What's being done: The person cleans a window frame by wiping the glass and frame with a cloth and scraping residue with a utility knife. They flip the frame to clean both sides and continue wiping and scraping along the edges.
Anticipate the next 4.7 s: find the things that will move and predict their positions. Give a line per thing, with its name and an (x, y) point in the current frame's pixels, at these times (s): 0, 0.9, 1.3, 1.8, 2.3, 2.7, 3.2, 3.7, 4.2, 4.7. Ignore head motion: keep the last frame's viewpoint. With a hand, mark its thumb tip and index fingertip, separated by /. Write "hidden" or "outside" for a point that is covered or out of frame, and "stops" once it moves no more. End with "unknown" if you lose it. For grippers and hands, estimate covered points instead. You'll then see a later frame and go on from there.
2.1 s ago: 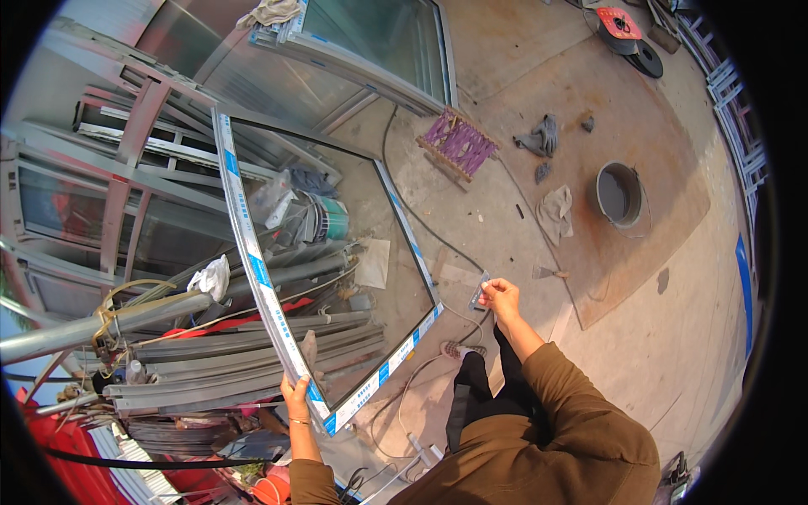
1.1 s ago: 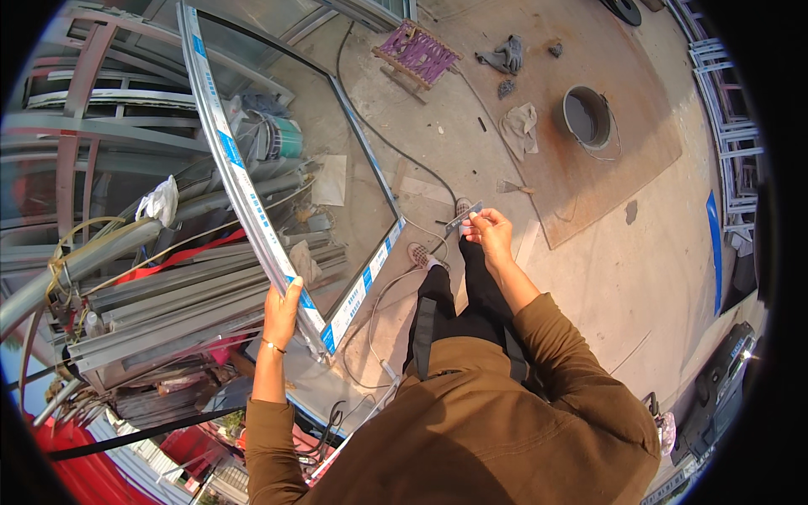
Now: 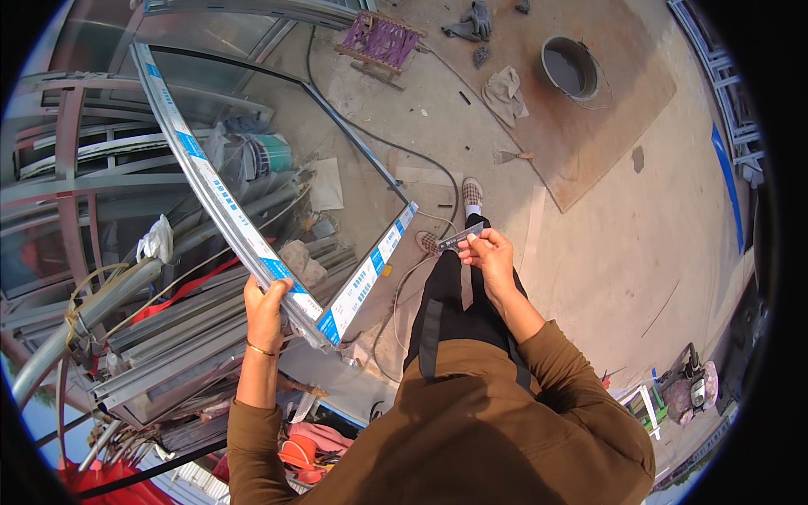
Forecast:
aluminum window frame with glass: (293, 183) (332, 108) (277, 68) (244, 92) (259, 84) (262, 67) (199, 47) (211, 184) (293, 294) (268, 237)
gray cloth with pink pattern: (300, 263) (442, 197) (421, 165) (162, 151) (164, 115) (153, 115) (181, 210) (279, 359) (380, 449) (406, 420)
utility knife blade: (461, 236) (479, 133) (545, 103) (580, 90) (601, 132) hidden hidden hidden hidden hidden
left hand: (288, 281)/(284, 272) (420, 149)/(418, 157) (438, 158)/(427, 132) (153, 153)/(153, 150) (143, 130)/(147, 122) (126, 131)/(137, 122) (149, 239)/(165, 222) (262, 392)/(267, 369) (378, 477)/(370, 460) (416, 452)/(401, 434)
right hand: (472, 234)/(472, 241) (495, 133)/(493, 139) (561, 114)/(557, 134) (596, 114)/(588, 134) (601, 133)/(597, 145) (624, 60)/(624, 63) unknown

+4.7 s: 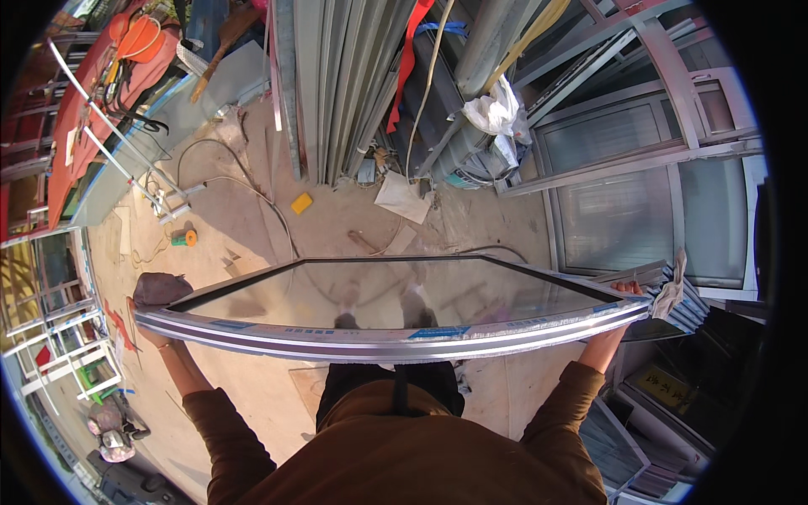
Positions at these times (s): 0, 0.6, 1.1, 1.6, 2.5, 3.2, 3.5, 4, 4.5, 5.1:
aluminum window frame with glass: (391, 303) (434, 255) (433, 228) (412, 169) (426, 127) stops
gray cloth with pink pattern: (162, 289) (240, 277) (239, 242) (297, 265) (366, 290) (406, 281) (404, 230) (439, 190) (472, 179) (471, 167)
utility knife blade: hidden hidden (625, 165) (595, 231) (383, 265) (461, 247) (465, 209) (486, 200) (505, 191) (523, 191)
left hand: (130, 299)/(146, 281) (206, 292)/(223, 269) (205, 255)/(221, 230) (202, 188)/(221, 180) (350, 294)/(355, 287) (407, 275)/(397, 271) (408, 229)/(392, 224) (436, 195)/(454, 186) (470, 182)/(488, 175) (470, 172)/(493, 165)
right hand: (638, 286)/(632, 291) (647, 207)/(642, 207) (636, 175)/(631, 175) (599, 228)/(598, 238) (384, 261)/(387, 261) (463, 241)/(462, 241) (471, 205)/(470, 204) (494, 196)/(493, 193) (513, 190)/(512, 188) (530, 191)/(529, 189)

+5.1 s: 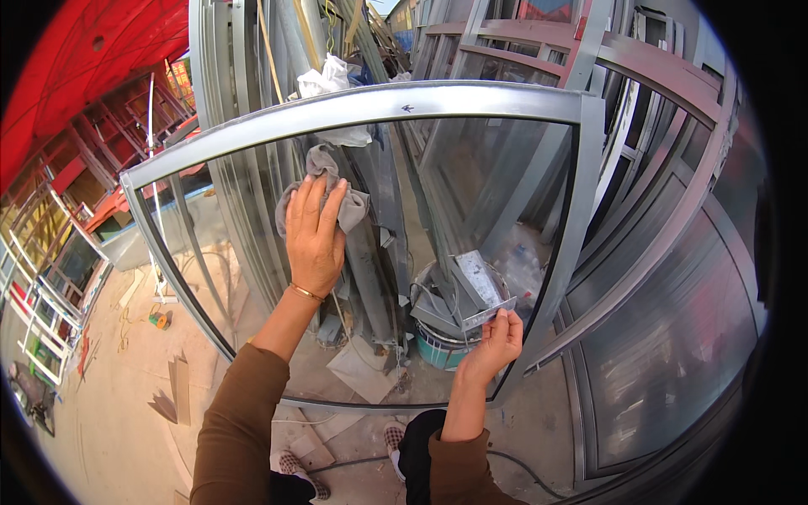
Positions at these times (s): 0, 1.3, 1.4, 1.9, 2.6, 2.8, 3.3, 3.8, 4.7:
gray cloth with pink pattern: (323, 196) (260, 192) (284, 210) (316, 301) (229, 245) (223, 326) (220, 270) (264, 377) (365, 393)
utility knife blade: (489, 314) (545, 315) (543, 317) (485, 314) (417, 310) (418, 303) (427, 297) (446, 288) (354, 330)
left hand: (341, 225)/(357, 189) (273, 203)/(258, 177) (301, 220)/(293, 192) (328, 326)/(325, 309) (256, 260)/(223, 241) (236, 327)/(217, 322) (242, 277)/(212, 265) (272, 374)/(260, 375) (358, 393)/(360, 395)
right hand: (503, 312)/(502, 310) (561, 312)/(558, 310) (558, 313)/(555, 310) (500, 309)/(496, 304) (425, 300)/(426, 296) (425, 296)/(425, 293) (428, 287)/(431, 286) (446, 275)/(449, 271) (352, 322)/(354, 316)

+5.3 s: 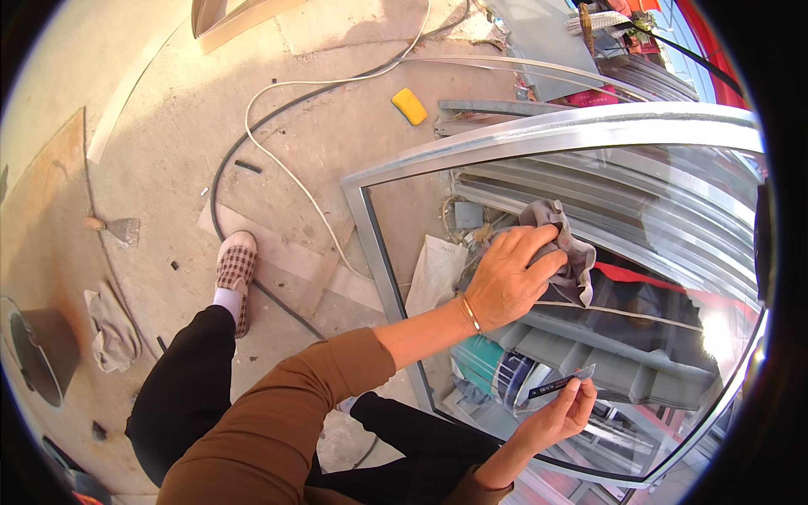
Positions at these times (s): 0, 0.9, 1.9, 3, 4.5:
gray cloth with pink pattern: (553, 250) (584, 224) (624, 184) (506, 304) (490, 266)
utility knife blade: (561, 383) (575, 402) (570, 395) (740, 272) hidden
left hand: (529, 283)/(546, 255) (563, 257)/(574, 231) (625, 222)/(640, 193) (514, 244)/(512, 253) (491, 208)/(497, 215)
right hand: (577, 382)/(578, 376) (591, 405)/(592, 398) (580, 397)/(580, 395) (731, 279)/(737, 276) unknown

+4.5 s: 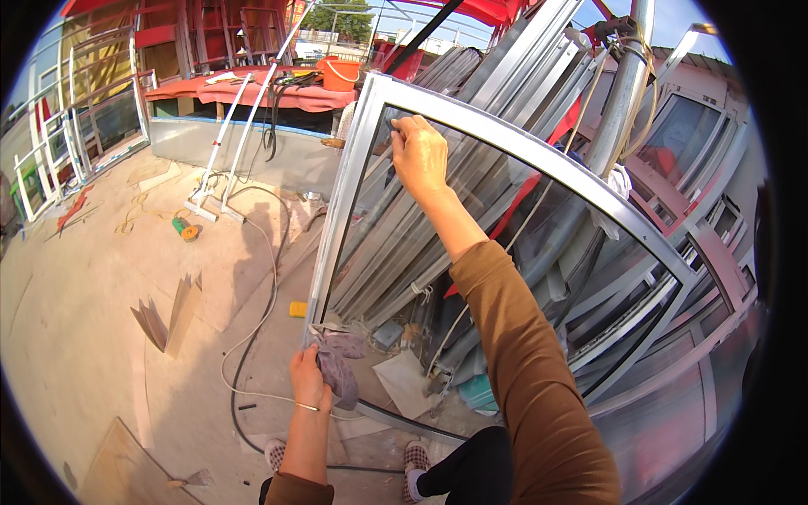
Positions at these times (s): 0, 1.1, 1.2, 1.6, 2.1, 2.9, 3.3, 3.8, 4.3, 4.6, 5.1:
gray cloth with pink pattern: (337, 361) (326, 360) (325, 359) (317, 359) (311, 348) (398, 265) (431, 226) (360, 379) (486, 326) (428, 382) (389, 383)
utility knife blade: (393, 122) (375, 169) (367, 181) (347, 255) (399, 290) (479, 340) (508, 347) (501, 352) (557, 343) (541, 350) (498, 347)
left hand: (313, 344)/(318, 343) (301, 340)/(306, 343) (299, 340)/(303, 342) (290, 341)/(296, 340) (284, 338)/(289, 338) (392, 260)/(385, 245) (464, 253)/(435, 231) (341, 362)/(332, 372) (477, 354)/(489, 337) (432, 367)/(429, 357) (383, 349)/(387, 349)
right hand: (397, 137)/(397, 128) (380, 185)/(381, 177) (373, 194)/(373, 189) (351, 267)/(350, 262) (347, 332)/(343, 325) (483, 333)/(483, 323) (513, 339)/(515, 332) (507, 342)/(509, 334) (568, 336)/(568, 333) (558, 338)/(558, 334) (504, 338)/(504, 333)

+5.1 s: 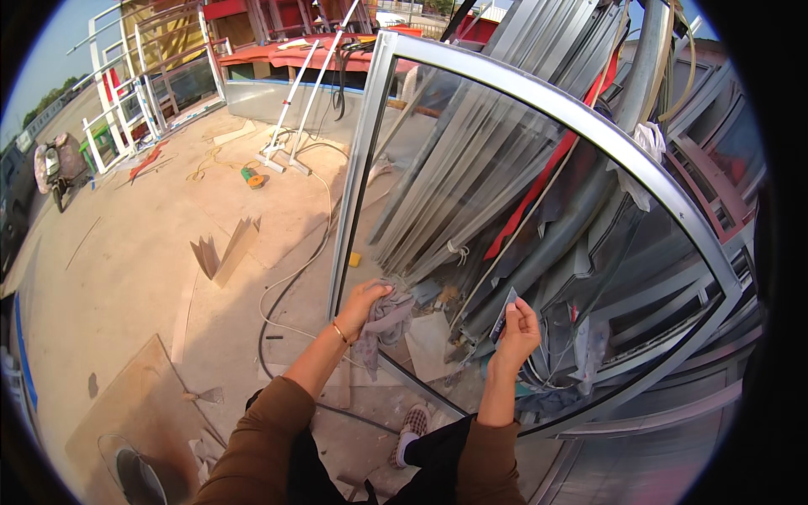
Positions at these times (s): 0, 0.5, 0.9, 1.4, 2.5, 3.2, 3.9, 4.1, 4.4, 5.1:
gray cloth with pink pattern: (385, 323) (362, 287) (335, 271) (308, 276) (279, 266) (280, 265) (278, 265) (274, 262) (266, 262) (258, 263)
utility knife blade: (504, 314) (452, 299) (425, 165) (402, 95) (359, 269) (365, 235) (371, 234) (369, 239) (358, 278) (352, 326)
left hand: (385, 288)/(391, 290) (354, 283)/(359, 270) (332, 266)/(331, 256) (304, 255)/(303, 255) (270, 245)/(270, 249) (272, 244)/(273, 249) (269, 244)/(270, 246) (266, 242)/(265, 245) (258, 242)/(258, 245) (248, 242)/(249, 243)
right hand: (511, 306)/(514, 300) (455, 294)/(458, 290) (424, 154)/(430, 153) (405, 101)/(411, 101) (359, 275)/(363, 276) (367, 243)/(369, 245) (371, 244)/(374, 246) (371, 248)/(373, 250) (362, 285)/(364, 286) (350, 317)/(352, 316)

